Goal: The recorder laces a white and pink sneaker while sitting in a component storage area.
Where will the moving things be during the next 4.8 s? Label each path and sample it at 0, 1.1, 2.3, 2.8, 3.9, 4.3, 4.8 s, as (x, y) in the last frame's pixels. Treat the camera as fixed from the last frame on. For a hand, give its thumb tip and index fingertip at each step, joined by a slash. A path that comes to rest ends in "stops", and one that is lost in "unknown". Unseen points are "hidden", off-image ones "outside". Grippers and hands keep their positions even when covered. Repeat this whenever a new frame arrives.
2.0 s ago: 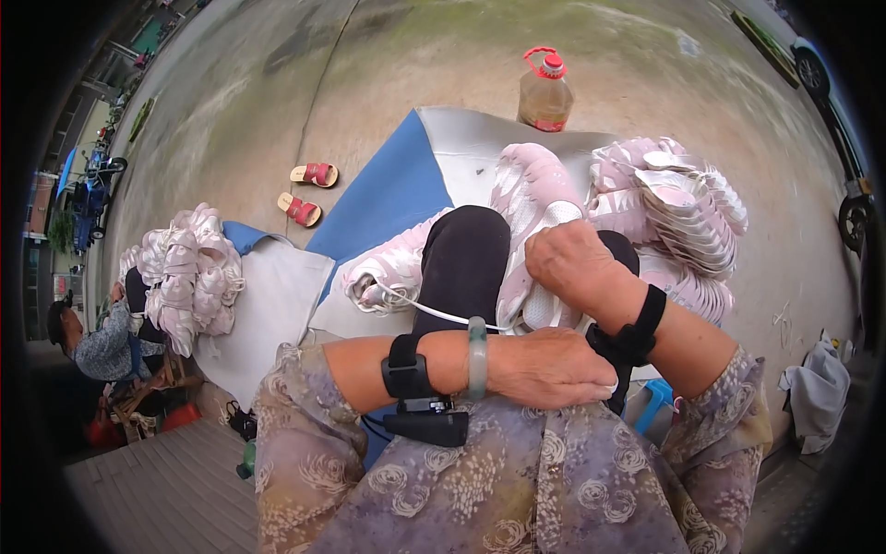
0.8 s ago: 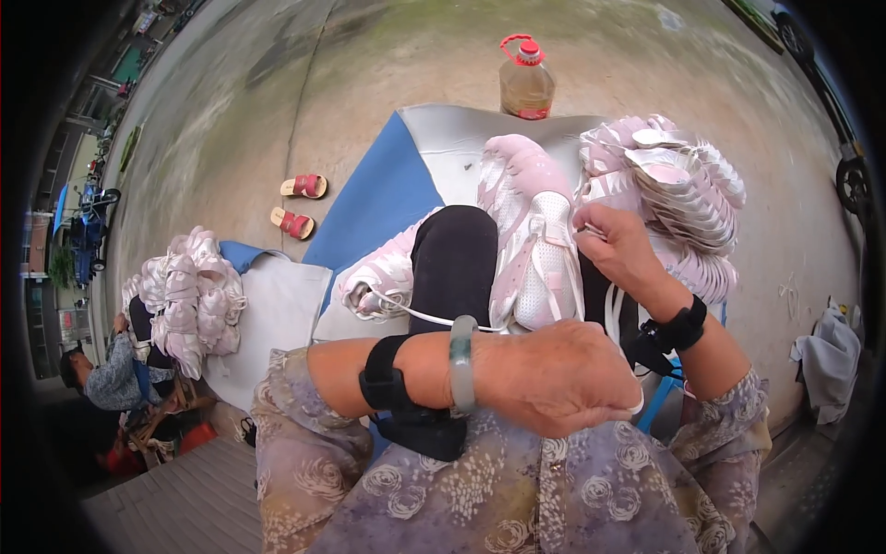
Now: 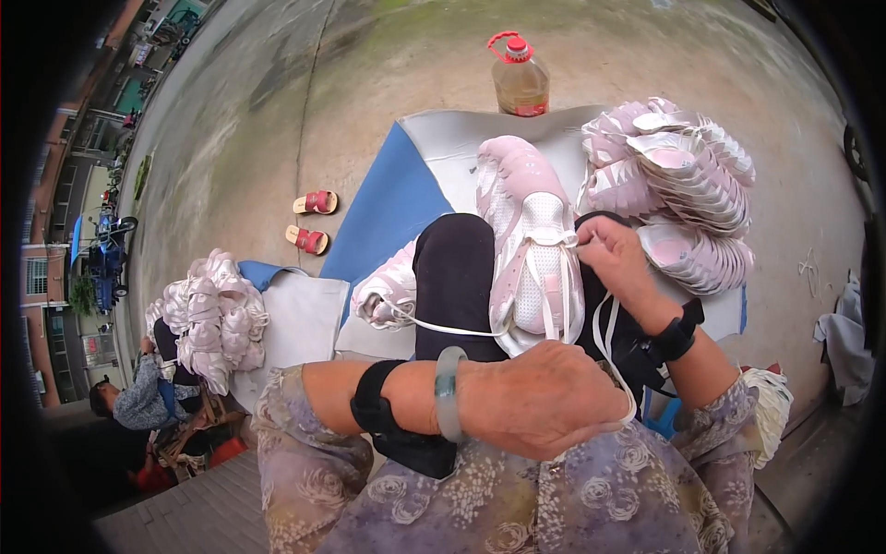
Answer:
white shoelace: (565, 284) (568, 295) (580, 321) (564, 369) (545, 253) stops
left hand: (594, 434)/(602, 418) (626, 489)/(643, 464) (629, 472)/(643, 464) (556, 492)/(575, 479) (261, 256)/(277, 270) (422, 253)/(430, 217) (512, 256)/(511, 250)
right hand: (585, 245)/(583, 246) (590, 261)/(598, 274) (524, 275)/(522, 244) (541, 316)/(535, 299) (716, 313)/(714, 315) (617, 296)/(611, 261) (583, 253)/(581, 240)

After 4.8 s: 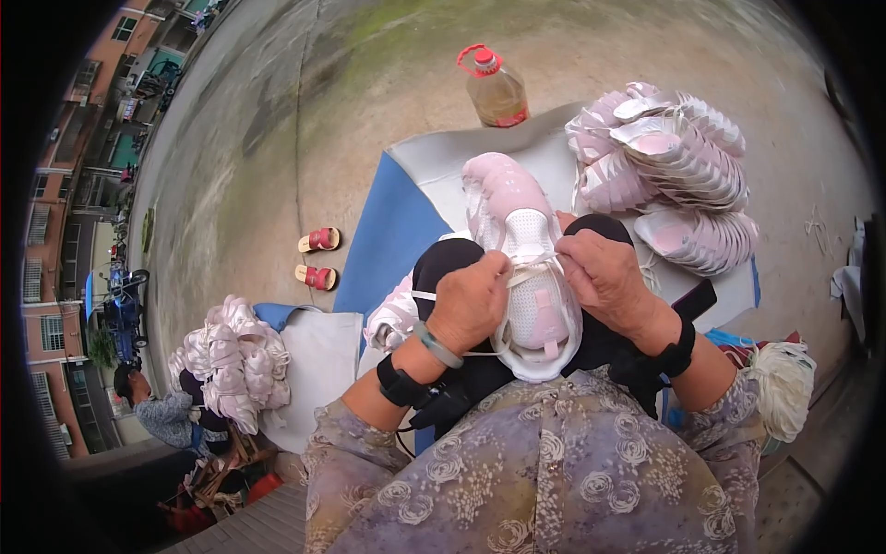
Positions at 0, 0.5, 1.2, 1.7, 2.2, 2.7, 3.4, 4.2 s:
left hand: (503, 276)/(501, 270) (438, 307)/(436, 285) (241, 343)/(241, 335) (475, 289)/(475, 309) (491, 245)/(500, 256) (452, 267)/(454, 270) (493, 264)/(477, 264) (503, 250)/(482, 249)
right hand: (570, 264)/(565, 252) (692, 291)/(689, 283) (829, 272)/(830, 269) (595, 290)/(586, 298) (579, 251)/(575, 250) (570, 265)/(571, 263) (563, 295)/(579, 282) (541, 308)/(534, 267)

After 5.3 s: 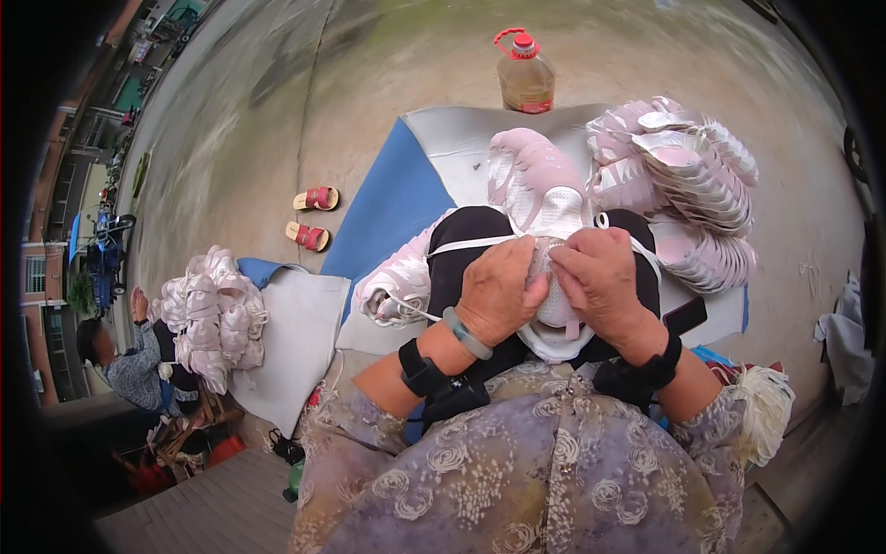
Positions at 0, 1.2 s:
white shoelace: (548, 247) (572, 258)
left hand: (543, 276)/(532, 239) (525, 225)/(517, 209)
right hand: (562, 268)/(561, 257) (696, 343)/(698, 331)

